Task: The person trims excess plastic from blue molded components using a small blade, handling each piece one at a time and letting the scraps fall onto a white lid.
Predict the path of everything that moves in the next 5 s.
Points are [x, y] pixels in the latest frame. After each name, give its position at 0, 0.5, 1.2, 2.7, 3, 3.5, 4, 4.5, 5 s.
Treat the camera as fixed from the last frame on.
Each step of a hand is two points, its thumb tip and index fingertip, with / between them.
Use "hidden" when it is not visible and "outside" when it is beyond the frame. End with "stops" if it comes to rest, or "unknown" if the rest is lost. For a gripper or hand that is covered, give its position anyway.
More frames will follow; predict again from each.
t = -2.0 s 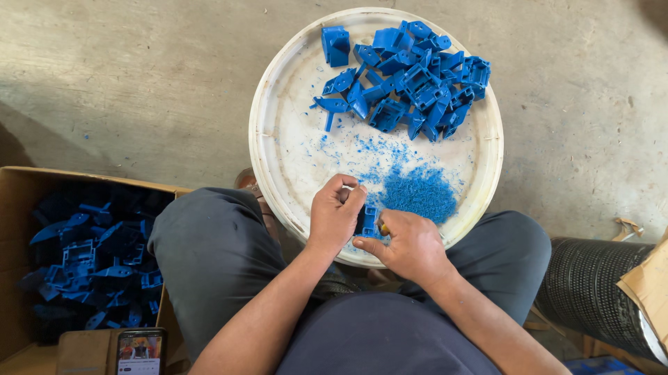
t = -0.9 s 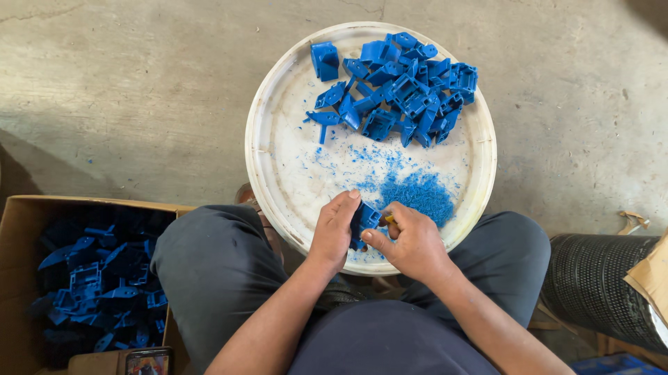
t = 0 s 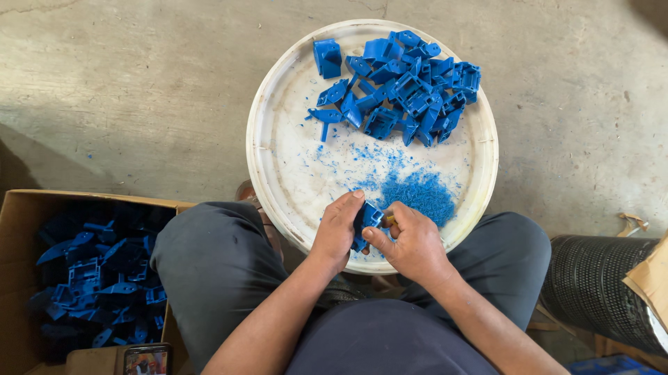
blue molded plastic component: [366, 223] [367, 224] [367, 223] [365, 226] [363, 216] [364, 215] [362, 215] [359, 207] [361, 212]
left hand: [357, 192]/[366, 209] [359, 193]/[367, 209] [356, 193]/[367, 209] [359, 195]/[361, 218] [345, 189]/[354, 211] [350, 193]/[358, 211] [348, 190]/[351, 211] [355, 201]/[353, 198] [359, 211]/[356, 203]

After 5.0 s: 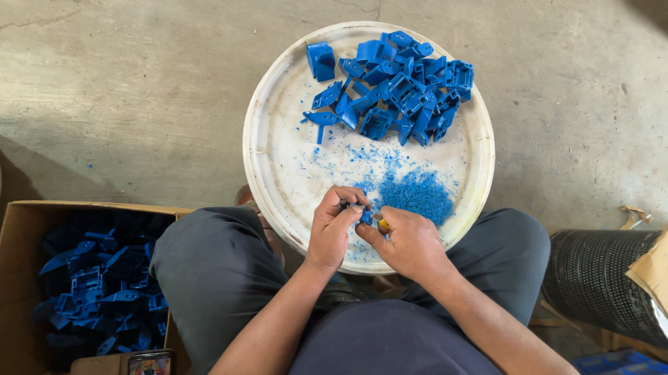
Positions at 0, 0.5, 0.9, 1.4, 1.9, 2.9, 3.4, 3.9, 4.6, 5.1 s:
blue molded plastic component: [360, 213] [358, 209] [363, 214] [363, 226] [365, 226] [363, 227] [362, 226] [363, 224] [359, 221] [354, 208]
yellow-handled trimming knife: [383, 224] [383, 229] [392, 221] [384, 219] [383, 221] [380, 225] [378, 227] [378, 228] [376, 237] [382, 229]
left hand: [358, 212]/[355, 204] [359, 213]/[355, 204] [358, 196]/[363, 200] [358, 196]/[362, 207] [361, 197]/[364, 208] [361, 196]/[362, 210] [359, 194]/[361, 208] [359, 193]/[361, 208] [353, 191]/[353, 207] [333, 188]/[338, 189]
right hand: [358, 230]/[384, 230] [359, 229]/[383, 237] [369, 223]/[385, 226] [355, 255]/[384, 221] [356, 255]/[384, 225] [352, 256]/[380, 231] [352, 255]/[380, 229] [350, 253]/[384, 234] [349, 252]/[378, 239] [355, 240]/[383, 242]

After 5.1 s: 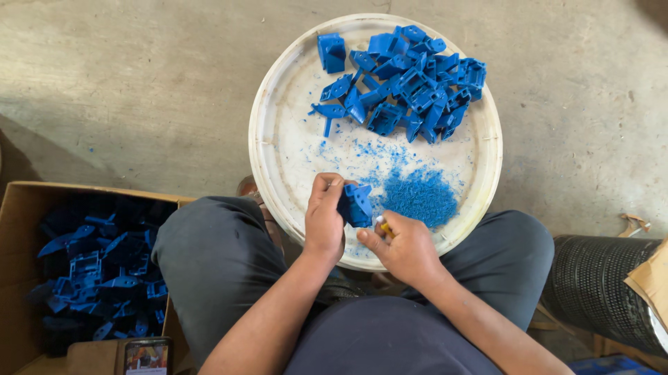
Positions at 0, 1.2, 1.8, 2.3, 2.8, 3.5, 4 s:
blue molded plastic component: [357, 204] [359, 203] [363, 220] [359, 209] stops
yellow-handled trimming knife: [384, 226] [386, 224] [383, 203] [395, 225] [384, 217] stops
left hand: [338, 182]/[342, 184] [339, 180]/[348, 183] [358, 186]/[360, 198] [347, 179]/[352, 192] [356, 180]/[354, 190] [361, 181]/[357, 194] [366, 182]/[360, 197]
right hand: [357, 235]/[384, 239] [377, 222]/[384, 230] [377, 200]/[389, 202] [376, 234]/[385, 220] [359, 233]/[379, 216] stops

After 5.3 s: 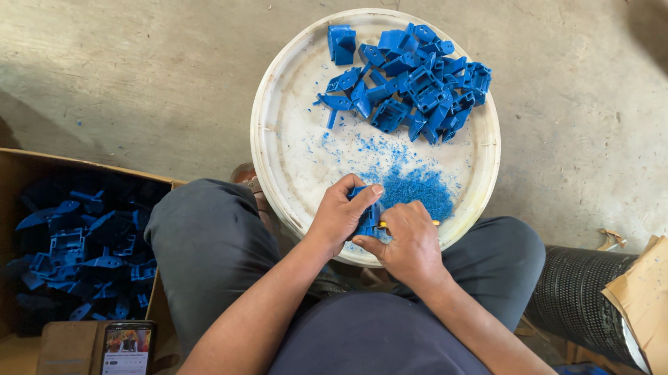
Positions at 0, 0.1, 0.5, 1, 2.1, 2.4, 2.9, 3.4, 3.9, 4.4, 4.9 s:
blue molded plastic component: [366, 216] [366, 215] [369, 215] [379, 216] [359, 228] [359, 229] [359, 229] [358, 226] [358, 225] [362, 224] [371, 228]
yellow-handled trimming knife: [386, 224] [386, 225] [388, 234] [409, 226] [383, 228] [379, 230] [376, 234] [377, 229] [375, 240] [383, 232] [379, 227]
left hand: [377, 188]/[367, 198] [377, 188]/[367, 198] [377, 186]/[369, 195] [374, 188]/[379, 179] [371, 192]/[370, 195] [372, 193]/[370, 196] [371, 190]/[369, 197] [366, 185]/[365, 195] [366, 185]/[364, 196] [355, 182]/[354, 190] [392, 215]/[376, 179]
right hand: [354, 243]/[387, 230] [353, 243]/[386, 232] [357, 242]/[386, 238] [385, 228]/[394, 221] [354, 259]/[375, 228] [351, 260]/[376, 231] [350, 249]/[378, 236] [350, 248]/[376, 233] [349, 247]/[378, 245] [358, 243]/[373, 230] [366, 235]/[371, 234]

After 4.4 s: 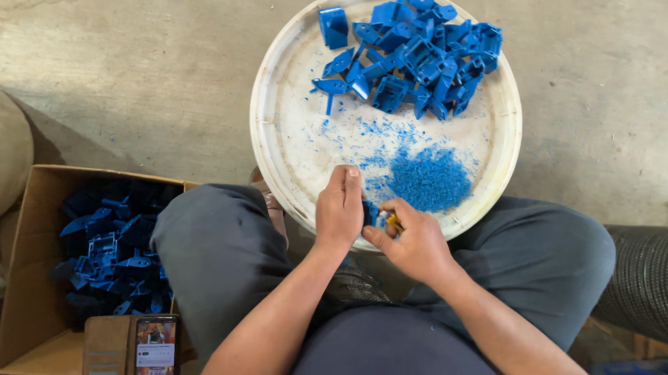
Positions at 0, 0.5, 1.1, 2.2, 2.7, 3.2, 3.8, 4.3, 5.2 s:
blue molded plastic component: [368, 214] [374, 218] [383, 195] [347, 208] [342, 207] [344, 203] [339, 203] [341, 203] [347, 196]
yellow-handled trimming knife: [391, 221] [390, 215] [398, 255] [363, 226] [357, 227] [363, 216] stops
left hand: [354, 171]/[359, 180] [381, 203]/[371, 166] [357, 194]/[374, 189] [344, 188]/[340, 190] [338, 186]/[333, 187] [336, 181]/[332, 185] [332, 182]/[328, 187] [333, 181]/[329, 186] [343, 183]/[341, 170]
right hand: [364, 233]/[382, 219] [376, 225]/[383, 224] [402, 203]/[391, 214] [366, 237]/[362, 238] [360, 239]/[350, 241] [369, 230]/[358, 216] [370, 228]/[363, 213] [366, 231]/[363, 213] [371, 224]/[365, 232]

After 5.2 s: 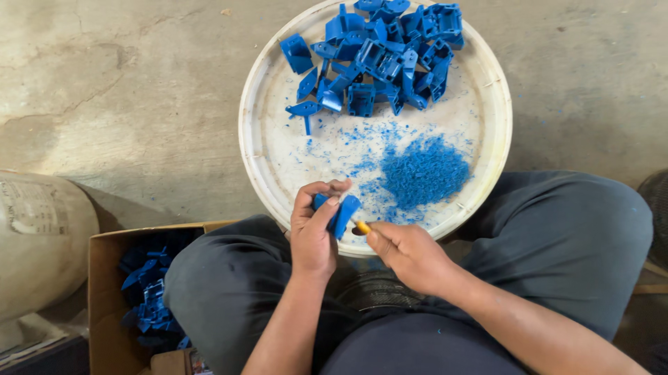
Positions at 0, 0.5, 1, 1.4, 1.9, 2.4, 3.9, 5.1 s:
blue molded plastic component: [339, 213] [343, 216] [347, 220] [345, 223] [342, 225] [340, 213] [351, 221] [353, 220]
yellow-handled trimming knife: [363, 227] [367, 231] [364, 237] [355, 248] [361, 241] [392, 219] [378, 231] [371, 229]
left hand: [333, 201]/[329, 189] [337, 196]/[337, 196] [344, 202]/[339, 209] [340, 208]/[333, 213] [338, 209]/[329, 214] [334, 200]/[333, 203] [364, 255]/[370, 214] [372, 246]/[369, 213]
right hand: [369, 234]/[370, 242] [373, 240]/[374, 233] [370, 245]/[372, 242] [360, 259]/[360, 258] [364, 255]/[364, 246] [384, 234]/[390, 235] [380, 238]/[381, 225] [379, 237]/[380, 222]

